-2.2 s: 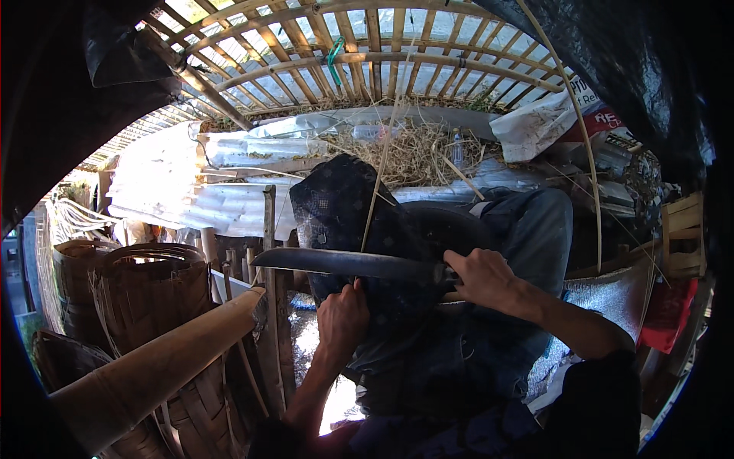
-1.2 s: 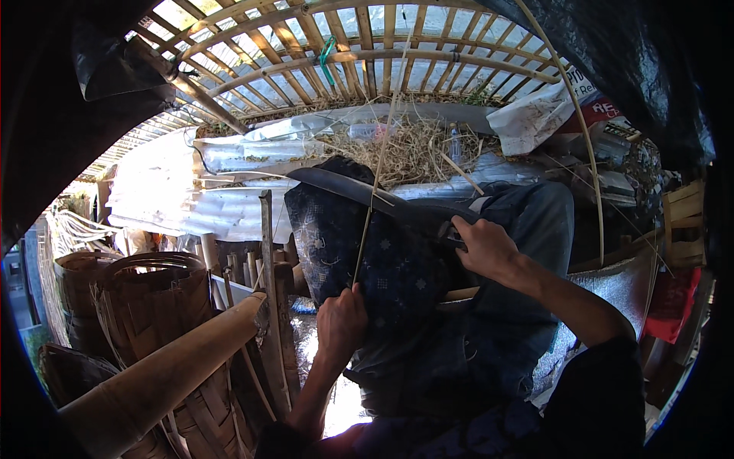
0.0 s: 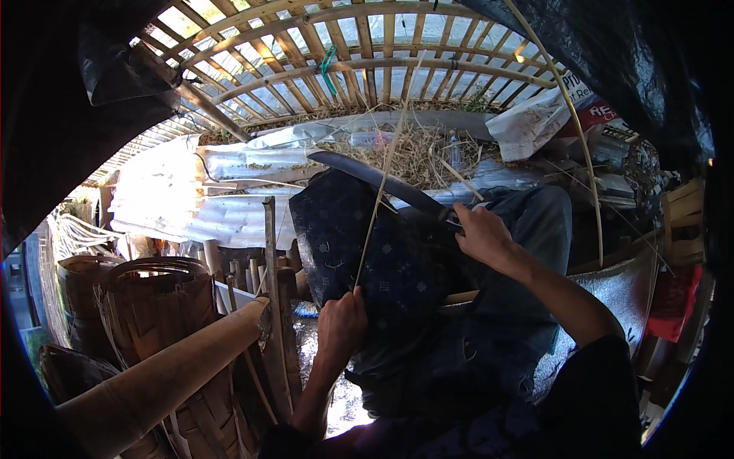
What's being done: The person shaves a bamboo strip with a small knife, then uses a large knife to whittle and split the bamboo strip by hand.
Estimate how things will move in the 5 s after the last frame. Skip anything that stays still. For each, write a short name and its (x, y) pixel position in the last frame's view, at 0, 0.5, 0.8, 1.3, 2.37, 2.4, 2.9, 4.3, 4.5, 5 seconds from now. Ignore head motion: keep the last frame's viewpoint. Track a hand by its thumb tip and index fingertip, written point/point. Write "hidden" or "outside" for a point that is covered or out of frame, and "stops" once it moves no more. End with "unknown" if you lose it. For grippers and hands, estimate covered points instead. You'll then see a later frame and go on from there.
large machete knife: (396, 188) (393, 189) (384, 203) (355, 269) (340, 211) (341, 208) (329, 238) (323, 228) (331, 233) (333, 237)
long thin bamboo strip: (382, 187) (384, 190) (379, 200) (378, 185) (344, 220) (345, 218) (332, 229) (330, 240) stops
left hand: (359, 292)/(354, 315) (359, 296)/(355, 317) (357, 318)/(351, 337) (356, 317)/(353, 335) (363, 364)/(367, 378) (363, 364)/(367, 378) (354, 381)/(362, 391) (349, 335)/(360, 342) (348, 341)/(358, 348) (354, 344)/(366, 350)
right hand: (458, 237)/(461, 216) (448, 228)/(469, 218) (444, 244)/(464, 235) (427, 301)/(446, 284) (416, 246)/(435, 226) (411, 228)/(431, 210) (402, 252)/(420, 232) (395, 241)/(413, 220) (407, 254)/(428, 236) (407, 250)/(424, 227)

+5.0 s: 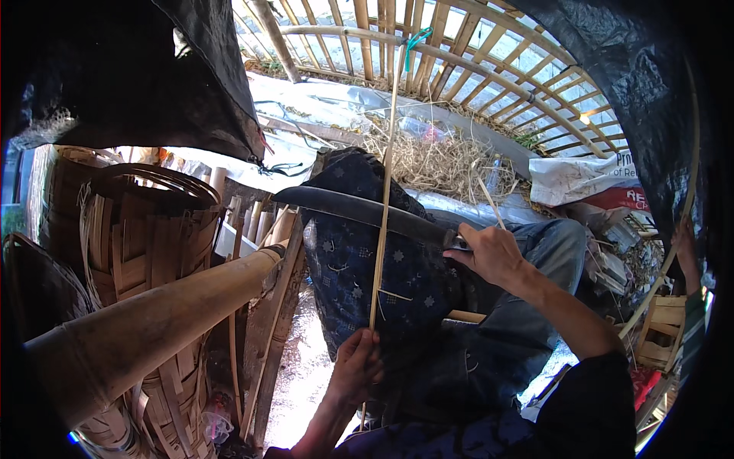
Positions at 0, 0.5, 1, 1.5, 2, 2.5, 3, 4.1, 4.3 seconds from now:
large machete knife: (378, 215) (352, 264) (401, 182) (409, 191) (400, 187) (426, 163) (438, 169) (582, 233) (550, 220)
long thin bamboo strip: (384, 220) (377, 225) (383, 226) (395, 222) (385, 221) (370, 208) (357, 85) (694, 170) (684, 168)
left hand: (367, 332)/(377, 342) (361, 326)/(370, 334) (363, 337)/(373, 344) (364, 341)/(374, 348) (362, 334)/(372, 340) (208, 339)/(250, 310) (395, 125)/(358, 95) unknown
right hand: (449, 256)/(471, 240) (432, 308)/(456, 290) (457, 227)/(482, 225) (466, 245)/(487, 238) (459, 239)/(483, 232) (447, 199)/(461, 213) (448, 193)/(448, 213) (602, 305)/(599, 295) (579, 306)/(577, 288)

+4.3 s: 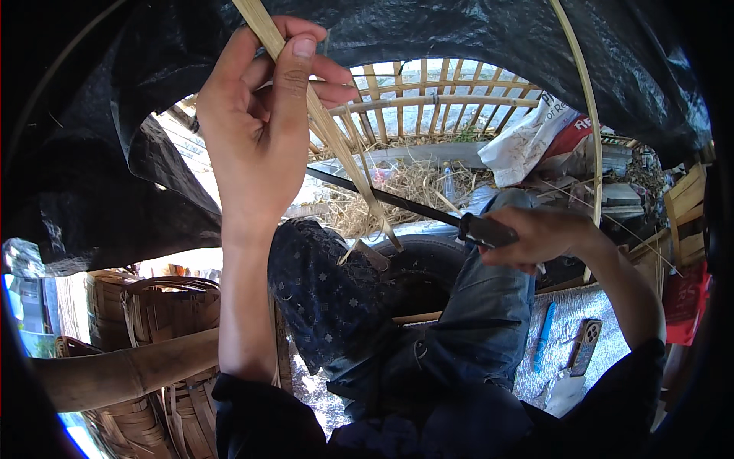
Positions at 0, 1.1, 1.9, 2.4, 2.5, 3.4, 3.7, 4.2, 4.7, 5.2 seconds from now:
large machete knife: (409, 207) (425, 232) (399, 223) (403, 231) (397, 239) (410, 262) (410, 256) (403, 252) (409, 255) (410, 258)
long thin bamboo strip: (321, 117) (290, 170) (280, 161) (283, 178) (262, 207) (298, 287) (289, 264) (276, 260) (283, 282) (281, 290)
left hand: (311, 39)/(320, 34) (343, 140)/(359, 114) (296, 94)/(306, 70) (312, 119)/(321, 96) (338, 160)/(344, 137) (346, 192)/(354, 180) (352, 193)/(359, 181) (352, 201)/(355, 187) (361, 213)/(363, 200) (360, 224)/(361, 213)
right hand: (486, 264)/(491, 248) (490, 259)/(488, 244) (482, 264)/(476, 247) (471, 271)/(470, 259) (468, 277)/(467, 265) (460, 289)/(462, 279) (458, 276)/(459, 268) (458, 264)/(456, 256) (460, 263)/(458, 256) (452, 263)/(451, 257)

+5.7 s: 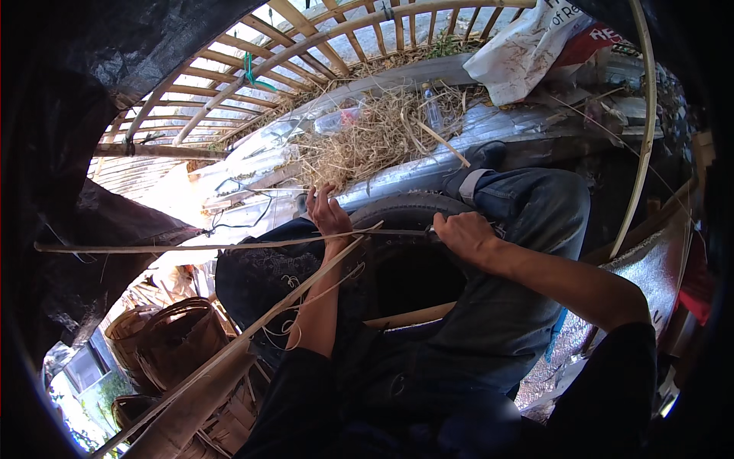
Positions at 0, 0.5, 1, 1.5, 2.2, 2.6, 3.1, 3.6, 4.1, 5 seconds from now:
large machete knife: (396, 232) (393, 230) (391, 228) (399, 225) (385, 207) (391, 204) (376, 219) (376, 219) (387, 212) (412, 213)
long thin bamboo strip: (270, 316) (261, 311) (255, 305) (252, 295) (228, 297) (239, 281) (216, 270) (217, 286) (212, 282) (158, 298)
left hand: (333, 199)/(333, 186) (322, 197)/(325, 187) (333, 192)/(336, 187) (343, 194)/(344, 186) (144, 315)/(206, 296) (175, 267)/(231, 286) (138, 284)/(201, 284) (153, 306)/(210, 302) (151, 302)/(205, 297) (122, 308)/(143, 302)
right hand: (448, 229)/(448, 225) (445, 221)/(445, 219) (445, 221)/(445, 218) (452, 218)/(452, 216) (445, 214)/(443, 209) (444, 216)/(441, 208) (434, 234)/(430, 227) (428, 232)/(424, 221) (432, 241)/(430, 225) (459, 313)/(462, 290)

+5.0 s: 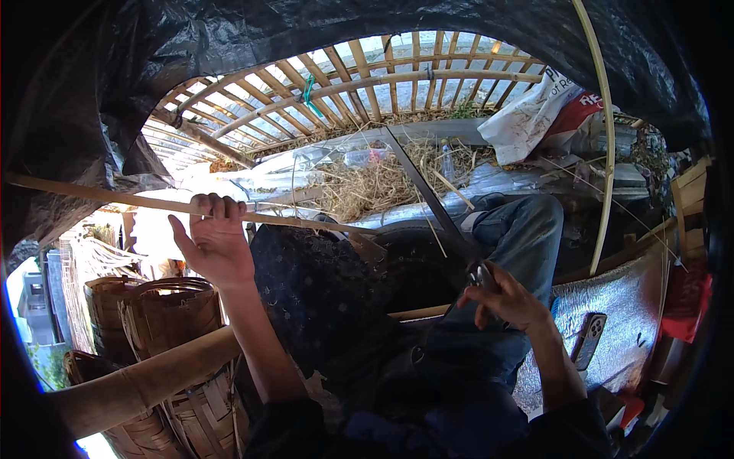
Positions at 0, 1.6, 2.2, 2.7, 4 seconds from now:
large machete knife: (438, 209) (383, 245) (400, 239) (380, 224) (388, 207)
long thin bamboo strip: (218, 212) (260, 170) (259, 174) (267, 160) (252, 157)
left hand: (172, 209)/(201, 210) (296, 141)/(283, 198) (301, 145)/(287, 194) (308, 129)/(290, 193) (277, 123)/(264, 182)
right hand: (470, 290)/(470, 280) (435, 342)/(437, 299) (438, 328)/(437, 304) (428, 330)/(425, 313) (428, 313)/(430, 297)

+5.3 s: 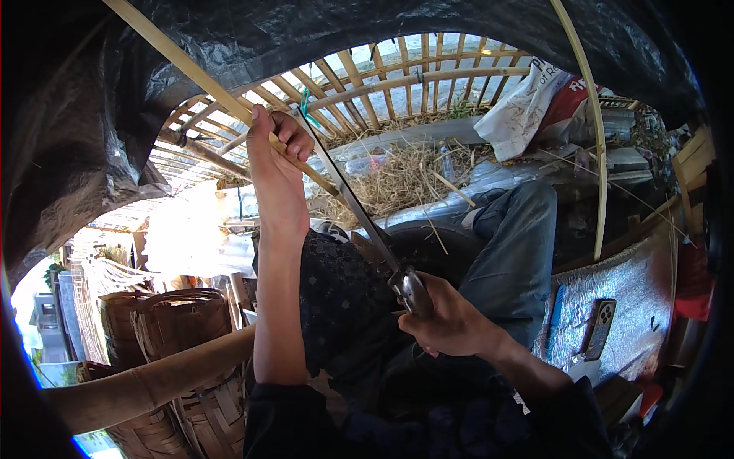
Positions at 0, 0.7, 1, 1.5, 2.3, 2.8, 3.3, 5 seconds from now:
large machete knife: (365, 220) (359, 221) (365, 194) (364, 224) (377, 209) (377, 204) (376, 193) (358, 210)
long thin bamboo strip: (262, 131) (234, 126) (242, 134) (255, 129) (246, 137) (237, 147) (244, 146) (249, 127)
left hand: (255, 108)/(273, 140) (152, 74)/(203, 106) (152, 80)/(206, 115) (159, 73)/(217, 114) (146, 81)/(203, 120) (137, 94)/(194, 128) (145, 89)/(200, 124) (224, 51)/(214, 119)
right hand: (403, 320)/(403, 302) (405, 317)/(404, 298) (410, 310)/(410, 286) (414, 310)/(411, 290) (421, 307)/(422, 293) (419, 309)/(418, 296) (417, 308)/(418, 293) (403, 307)/(404, 291)

